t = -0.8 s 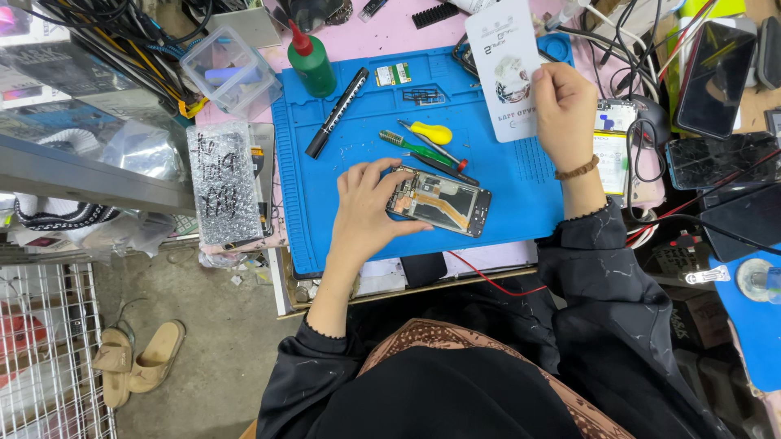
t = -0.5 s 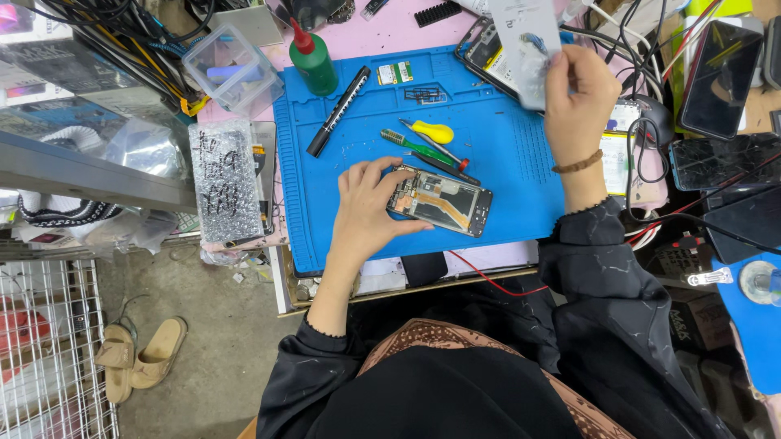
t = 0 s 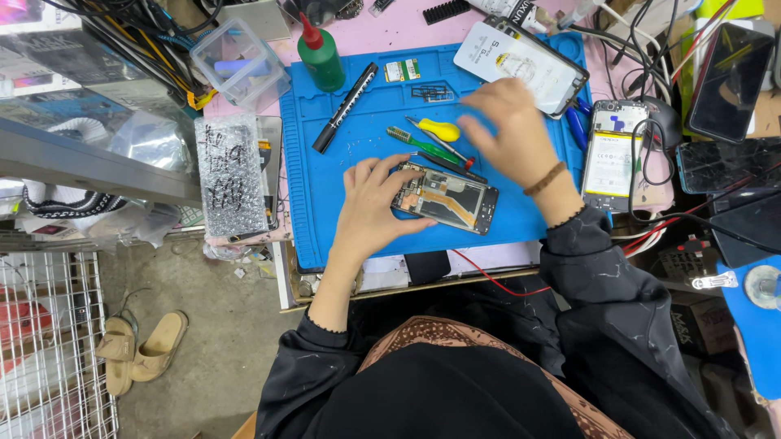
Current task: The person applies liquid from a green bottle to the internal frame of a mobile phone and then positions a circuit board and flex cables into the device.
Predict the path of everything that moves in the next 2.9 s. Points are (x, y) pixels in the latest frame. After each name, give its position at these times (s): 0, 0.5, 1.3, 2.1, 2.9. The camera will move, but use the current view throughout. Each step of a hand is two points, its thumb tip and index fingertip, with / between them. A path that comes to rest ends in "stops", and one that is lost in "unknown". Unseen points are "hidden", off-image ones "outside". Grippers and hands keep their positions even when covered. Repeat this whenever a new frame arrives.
yellow-handled tool: (438, 129) (450, 106) (449, 114) (460, 114) (460, 114)
green toothbrush: (423, 145) (423, 145) (423, 128) (431, 126) (431, 126)
red-capped precision screwdriver: (447, 146) (446, 121) hidden (469, 128) (473, 129)
left hand: (431, 227)/(417, 176) (434, 226)/(415, 174) (434, 228)/(385, 140) (429, 225)/(401, 152) (431, 227)/(412, 187)
right hand: (463, 124)/(466, 105) (462, 117)/(456, 97) (448, 141)/(447, 134) (504, 126)/(500, 108) (496, 142)/(499, 133)

